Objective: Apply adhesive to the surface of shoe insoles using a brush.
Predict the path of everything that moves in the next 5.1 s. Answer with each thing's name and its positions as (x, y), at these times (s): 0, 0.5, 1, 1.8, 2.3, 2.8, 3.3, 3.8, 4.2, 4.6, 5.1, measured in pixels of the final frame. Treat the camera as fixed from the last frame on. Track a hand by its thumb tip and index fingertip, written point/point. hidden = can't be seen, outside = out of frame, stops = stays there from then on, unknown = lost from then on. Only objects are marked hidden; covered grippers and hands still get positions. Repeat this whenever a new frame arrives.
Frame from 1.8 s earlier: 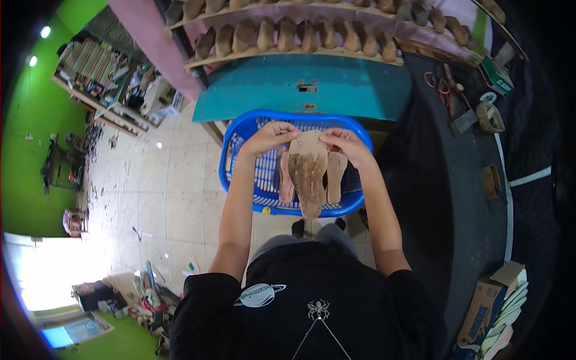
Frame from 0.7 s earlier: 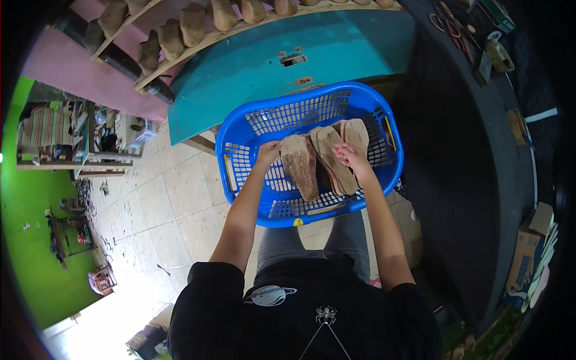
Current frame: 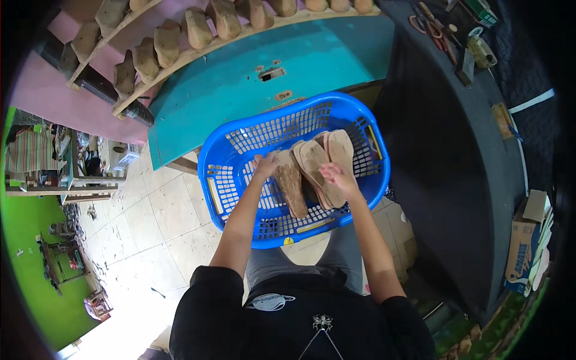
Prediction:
tan insole with pen marks: hidden hidden hidden (545, 247) (545, 247) hidden hidden (550, 219) (527, 174) (510, 141) (508, 124)
left hand: (277, 158)/(274, 154) (336, 173)/(330, 154) (472, 190)/(479, 172) (529, 246)/(535, 240) (537, 246)/(535, 243) (538, 243)/(537, 240) (553, 204)/(550, 198) (546, 158)/(554, 164) (505, 117)/(515, 119) (477, 94)/(487, 97) (471, 86)/(481, 90)
right hand: (327, 167)/(321, 165) (372, 176)/(368, 172) (476, 209)/(483, 204) (523, 271)/(524, 270) (534, 252)/(535, 257) (538, 263)/(537, 262) (534, 275)/(535, 259) (530, 235)/(527, 221) (516, 197)/(508, 190) (516, 157)/(512, 153) (510, 134)/(509, 132)

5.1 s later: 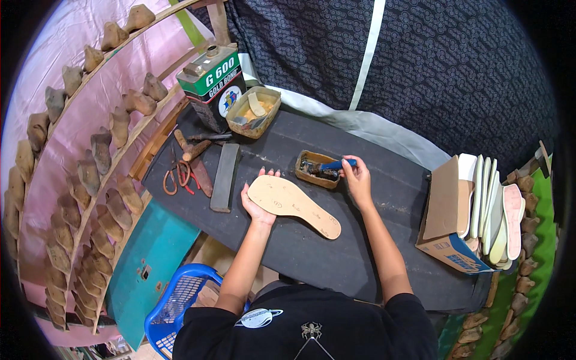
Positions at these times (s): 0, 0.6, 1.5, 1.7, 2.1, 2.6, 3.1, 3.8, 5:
tan insole with pen marks: (293, 203) (298, 195) (299, 213) (296, 216) (287, 221) stops
blue-handled glue brush: (332, 166) (333, 163) (337, 179) (327, 187) (298, 215) (283, 219) (284, 213) (301, 221) (289, 214)
left hand: (246, 184)/(264, 168) (251, 182)/(266, 174) (259, 202)/(262, 201) (261, 206)/(262, 202) stops
right hand: (344, 162)/(344, 158) (345, 159)/(342, 158) (363, 166)/(352, 173) (357, 168)/(346, 176) (312, 201)/(313, 201) (287, 210)/(292, 208) (294, 204)/(296, 201) (307, 212)/(312, 209) (296, 210)/(305, 204)

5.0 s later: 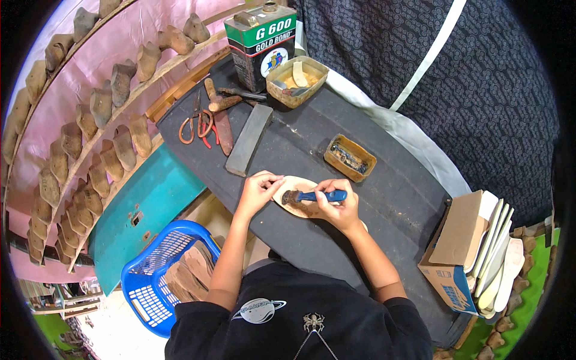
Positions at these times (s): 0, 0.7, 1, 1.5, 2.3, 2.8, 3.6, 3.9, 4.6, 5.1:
blue-handled glue brush: (313, 196) (325, 196) (323, 201) (323, 187) (319, 174) (337, 194) (341, 189) (326, 173) (328, 170) (361, 190)
right hand: (318, 194)/(330, 191) (327, 190)/(337, 190) (326, 197)/(336, 195) (320, 180)/(329, 178) (318, 161)/(329, 160) (337, 182)/(346, 183) (337, 174)/(346, 175) (330, 157)/(340, 159) (334, 153)/(342, 156) (369, 173)/(376, 177)

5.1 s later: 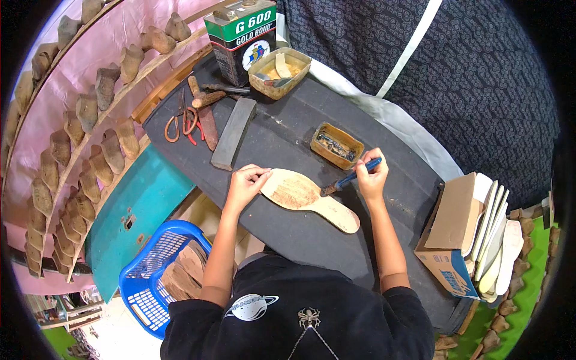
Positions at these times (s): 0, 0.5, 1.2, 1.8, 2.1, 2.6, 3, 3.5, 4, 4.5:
blue-handled glue brush: (350, 177) (334, 176) (359, 135) (338, 130) (336, 141) (329, 133) (357, 133) (357, 184) (364, 197) (366, 215)
left hand: (268, 175)/(269, 171) (268, 174)/(268, 171) (285, 150)/(287, 146) stops
right hand: (358, 160)/(365, 164) (339, 163)/(349, 165) (366, 125)/(366, 119) (336, 128)/(337, 126) (334, 143)/(334, 141) (327, 133)/(328, 130) (366, 125)/(368, 125) (370, 173)/(375, 175) (369, 181)/(375, 188) (373, 202)/(378, 208)

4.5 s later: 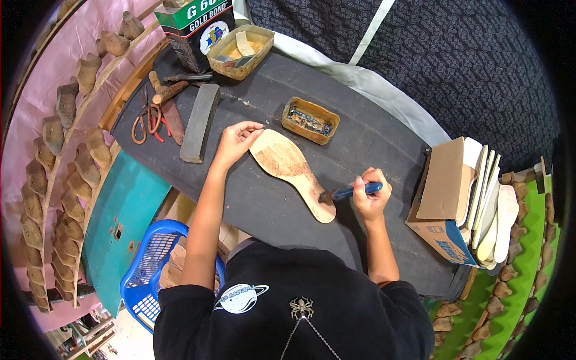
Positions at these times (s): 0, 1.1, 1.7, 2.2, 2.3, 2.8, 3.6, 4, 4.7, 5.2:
blue-handled glue brush: (350, 192) (311, 180) (300, 162) (313, 176) (322, 181) (312, 168) (326, 193) (311, 179) (319, 188) (351, 209)
right hand: (356, 177)/(363, 184) (313, 173)/(323, 176) (294, 147)/(304, 149) (305, 167)/(316, 165) (317, 168)/(327, 169) (313, 154)/(323, 159) (327, 178)/(337, 186) (309, 166)/(320, 170) (319, 175)/(331, 183) (360, 186)/(365, 194)

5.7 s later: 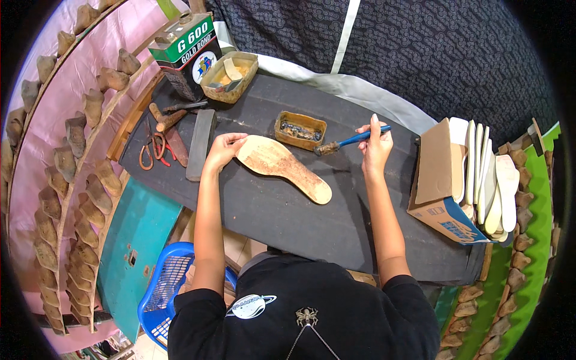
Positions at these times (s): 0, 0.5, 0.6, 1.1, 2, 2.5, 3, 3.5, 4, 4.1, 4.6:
blue-handled glue brush: (352, 140) (331, 109) (321, 110) (298, 117) (339, 134) (337, 171) (338, 177) (343, 190) (340, 195) (347, 195) (347, 189)
right hand: (376, 117)/(371, 125) (331, 89)/(339, 96) (321, 91)/(328, 97) (289, 106)/(298, 109) (351, 107)/(352, 116) (342, 157)/(348, 163) (340, 163)/(347, 171) (344, 175)/(352, 184) (347, 189)/(353, 194) (355, 185)/(358, 190) (361, 180)/(361, 180)

